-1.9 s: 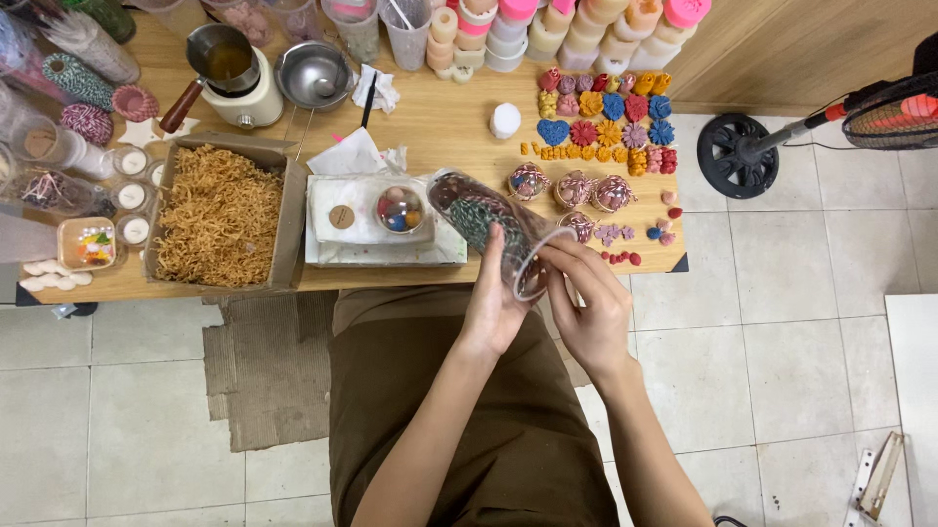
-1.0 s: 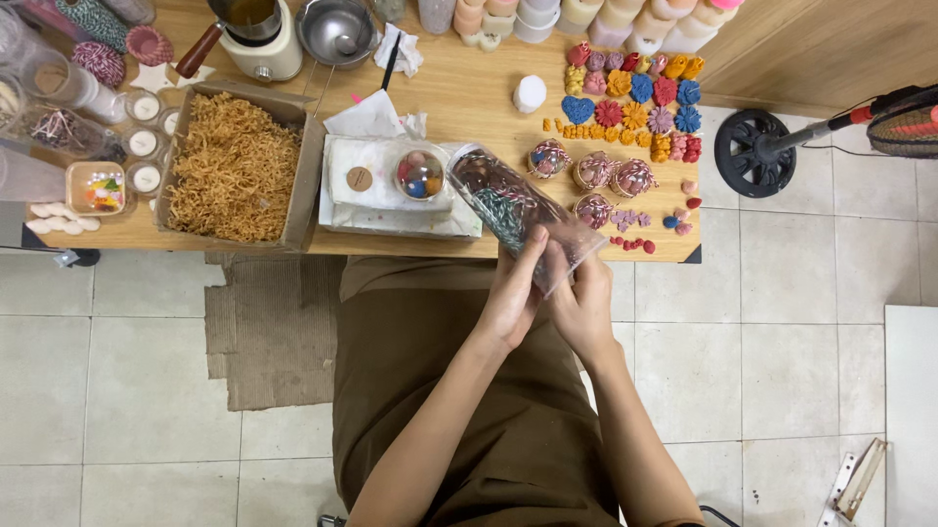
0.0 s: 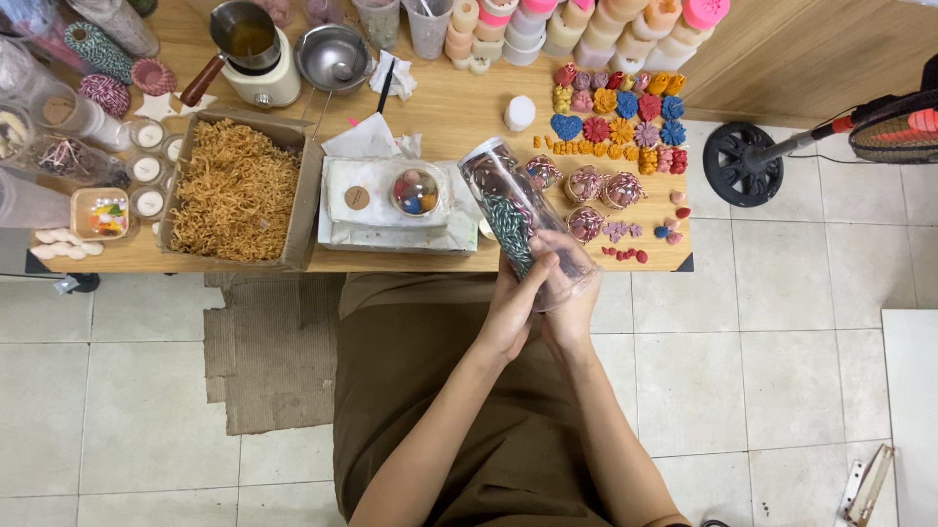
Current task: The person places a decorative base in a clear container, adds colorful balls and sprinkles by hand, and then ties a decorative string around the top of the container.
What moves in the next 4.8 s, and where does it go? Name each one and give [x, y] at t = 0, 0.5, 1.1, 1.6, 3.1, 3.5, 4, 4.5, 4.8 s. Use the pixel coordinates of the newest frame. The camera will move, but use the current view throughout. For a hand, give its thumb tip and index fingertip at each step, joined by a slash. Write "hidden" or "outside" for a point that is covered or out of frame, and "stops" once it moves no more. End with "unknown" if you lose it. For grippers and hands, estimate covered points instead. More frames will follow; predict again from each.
tall clear plastic cup of twine: [523, 222] [532, 225] [536, 119] [507, 150] [487, 123] [510, 116] [508, 117] [488, 124] [487, 119]
red and white string: hidden hidden hidden [520, 129] [721, 94] [533, 124] [533, 128] [641, 85] [633, 112]
left hand: [549, 258]/[532, 228] [514, 219]/[562, 228] [516, 191]/[510, 189] [505, 246]/[503, 233] [493, 147]/[498, 139] [510, 150]/[510, 138] [505, 161]/[507, 145] [491, 164]/[495, 144] [491, 153]/[497, 126]
right hand: [534, 247]/[536, 235] [564, 247]/[569, 237] [556, 115]/[560, 107] [529, 123]/[535, 118] outside [539, 130]/[547, 118] [540, 122]/[535, 129] [662, 74]/[648, 87] [659, 93]/[645, 108]

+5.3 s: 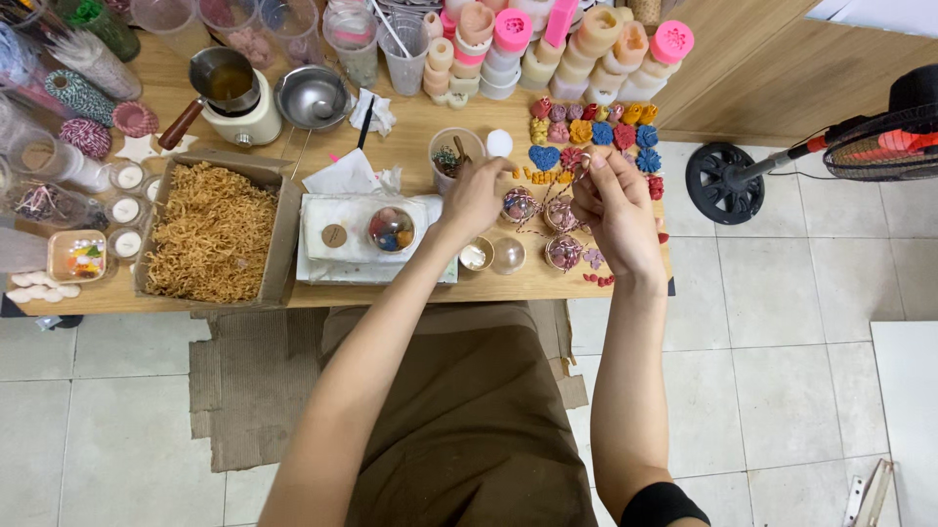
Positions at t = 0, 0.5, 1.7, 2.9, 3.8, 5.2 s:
red and white string: [566, 179] [551, 201] [506, 269] [489, 306] [493, 296] [507, 293]
left hand: [493, 188]/[509, 171] [500, 228]/[516, 231] [449, 270]/[445, 256] [476, 283]/[493, 276] [480, 294]/[499, 282] [492, 309]/[515, 290]
right hand: [596, 157]/[585, 166] [608, 176]/[604, 194] [568, 226]/[552, 206] [538, 234]/[537, 207] [502, 263]/[503, 258] [513, 251]/[516, 250]

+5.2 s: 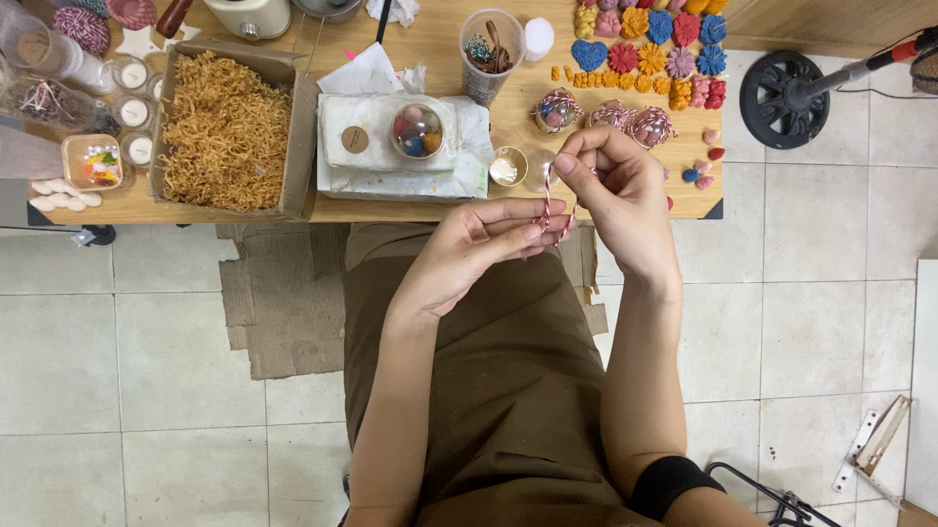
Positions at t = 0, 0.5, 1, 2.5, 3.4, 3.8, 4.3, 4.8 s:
red and white string: [550, 209] [548, 205] [534, 206] [433, 215] [404, 137] [404, 167] [387, 180] [409, 233]
clear domed container with colorful pieces: [418, 132] [418, 132] [418, 132] [418, 132] [418, 132] [418, 132] [424, 140] [443, 213]
left hand: [533, 226]/[559, 207] [535, 220]/[561, 197] [507, 216]/[512, 184] [407, 248]/[407, 243] [377, 145]/[387, 165] [379, 158]/[375, 170] [369, 153]/[339, 137] [429, 209]/[430, 159]
right hand: [561, 160]/[565, 160] [561, 162]/[565, 161] [572, 166]/[574, 180] [417, 174]/[422, 170] [436, 125]/[447, 123] [423, 132]/[427, 85] [422, 175]/[400, 105] [456, 246]/[414, 185]

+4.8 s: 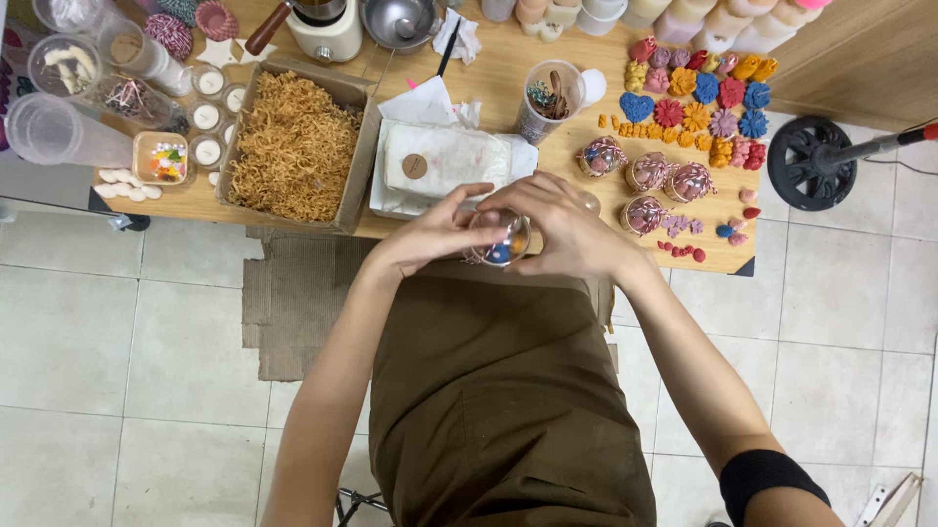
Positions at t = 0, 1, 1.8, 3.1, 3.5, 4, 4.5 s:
red and white string: [475, 255] [524, 261] [490, 279] [457, 266] [445, 276] [454, 275] [438, 304]
clear domed container with colorful pieces: [498, 237] [520, 294] [469, 244] [451, 219] [438, 229] [454, 256] [458, 268]
left hand: [498, 235]/[496, 187] [525, 310]/[513, 251] [473, 249]/[471, 226] [444, 222]/[448, 204] [429, 229]/[437, 215] [449, 253]/[454, 241] [459, 268]/[462, 250]
right hand: [519, 272]/[489, 212] [523, 247]/[517, 237] [506, 291]/[501, 281] [470, 277]/[475, 234] [466, 266]/[461, 256] [478, 251]/[469, 257] [493, 230]/[478, 255]

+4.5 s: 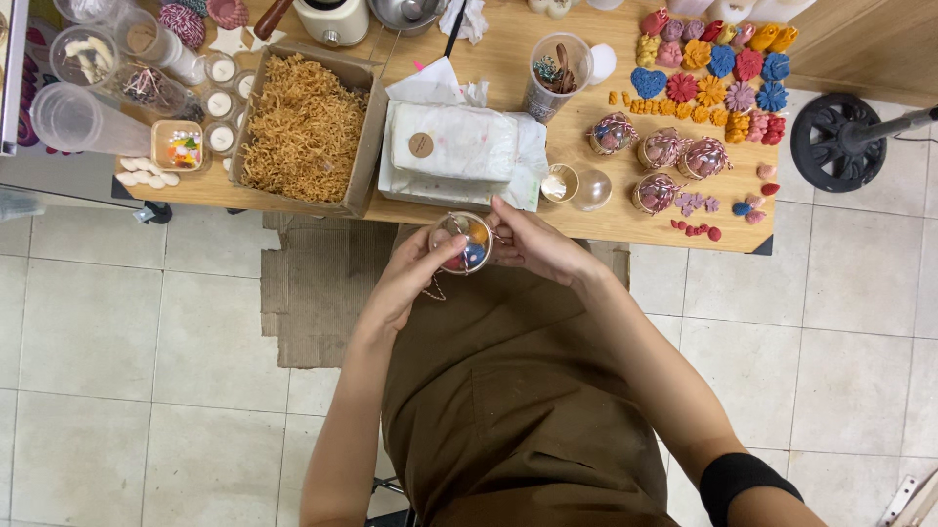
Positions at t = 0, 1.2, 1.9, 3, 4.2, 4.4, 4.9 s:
red and white string: [440, 278] [475, 140] [477, 136] [473, 136] [477, 132] [475, 132] [481, 71]
clear domed container with colorful pieces: [460, 243] [476, 152] [484, 136] [477, 129] stops
left hand: [458, 239]/[463, 225] [480, 147]/[472, 140] [448, 131]/[449, 123] [413, 107]/[411, 94] [379, 76]/[359, 91] [394, 34]/[378, 78] [487, 72]/[493, 41]
right hand: [493, 203]/[479, 230] [491, 133]/[496, 149] [480, 172]/[467, 106] [522, 154]/[513, 107] [571, 116]/[589, 110] [561, 102]/[584, 102] [502, 42]/[525, 45]

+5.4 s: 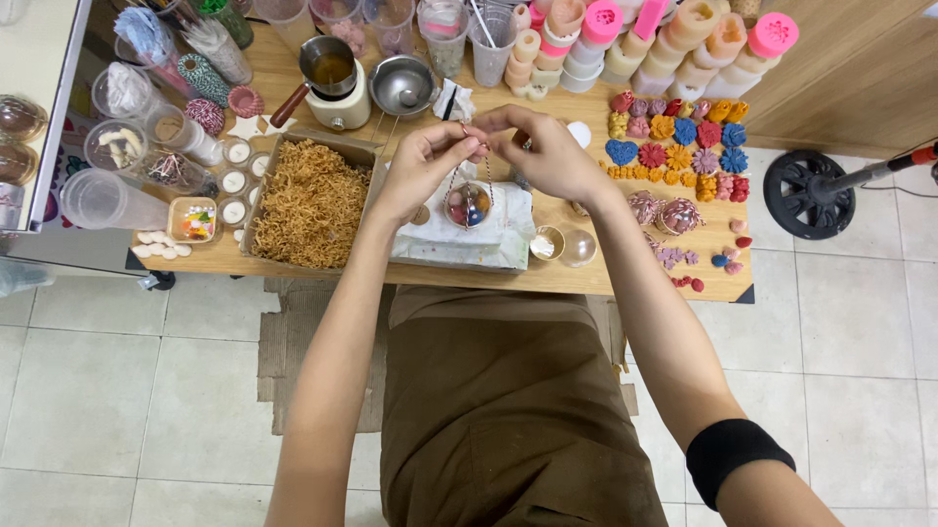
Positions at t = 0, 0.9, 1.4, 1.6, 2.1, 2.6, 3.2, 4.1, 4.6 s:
red and white string: [475, 151] [477, 156] [469, 165] [468, 183] stops
left hand: [473, 144]/[483, 140] [478, 165]/[466, 160] [449, 178]/[437, 177] [412, 208]/[403, 210] [400, 219]/[391, 225] [399, 229]/[389, 237] [418, 225]/[401, 204] [458, 214]/[445, 213] [454, 180]/[465, 184]
right hand: [493, 138]/[480, 122] [492, 156]/[476, 143] [515, 158]/[510, 156] [538, 161]/[535, 163] [555, 162]/[554, 166] [552, 176]/[552, 181] [514, 205]/[515, 179] [498, 185]/[496, 180] [485, 181]/[481, 174]

